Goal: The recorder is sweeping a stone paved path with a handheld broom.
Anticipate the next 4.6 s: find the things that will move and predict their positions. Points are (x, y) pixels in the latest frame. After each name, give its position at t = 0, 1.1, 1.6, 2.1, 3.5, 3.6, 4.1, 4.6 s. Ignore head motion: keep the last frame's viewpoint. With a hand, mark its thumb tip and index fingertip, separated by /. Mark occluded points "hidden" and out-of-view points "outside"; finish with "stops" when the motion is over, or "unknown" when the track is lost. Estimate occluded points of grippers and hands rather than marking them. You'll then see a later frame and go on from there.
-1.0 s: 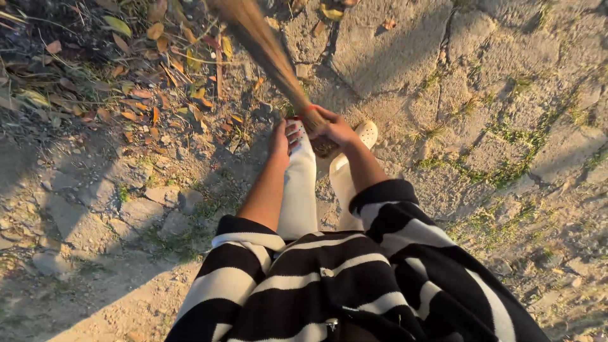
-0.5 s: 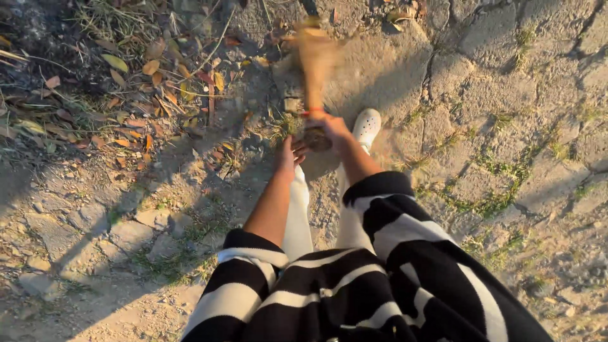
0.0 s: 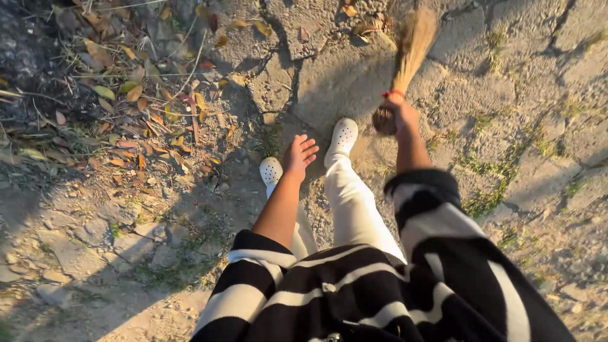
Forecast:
straw hand broom with red band: (404, 71) (295, 63) (312, 24) (378, 20) outside outside outside outside
left hand: (297, 136)/(306, 135) (295, 113)/(301, 115) (288, 87)/(299, 88) (301, 100)/(312, 98) (340, 16)/(352, 21) (324, 10)/(336, 15) outside outside
right hand: (384, 97)/(381, 95) (341, 118)/(331, 99) (313, 62)/(313, 54) (359, 55)/(355, 51) outside outside outside outside

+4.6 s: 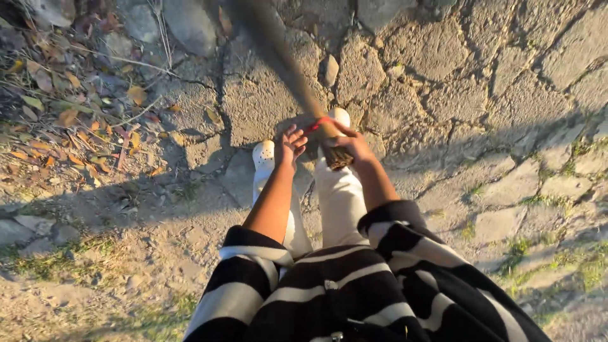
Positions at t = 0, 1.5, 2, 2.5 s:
straw hand broom with red band: (293, 81) (360, 48) (282, 57) (146, 114)
left hand: (284, 127)/(297, 129) (284, 119)/(295, 116) (279, 123)/(288, 118) (212, 137)/(226, 129)
right hand: (331, 143)/(323, 124) (337, 81)/(342, 79) (299, 106)/(298, 96) (211, 151)/(204, 135)

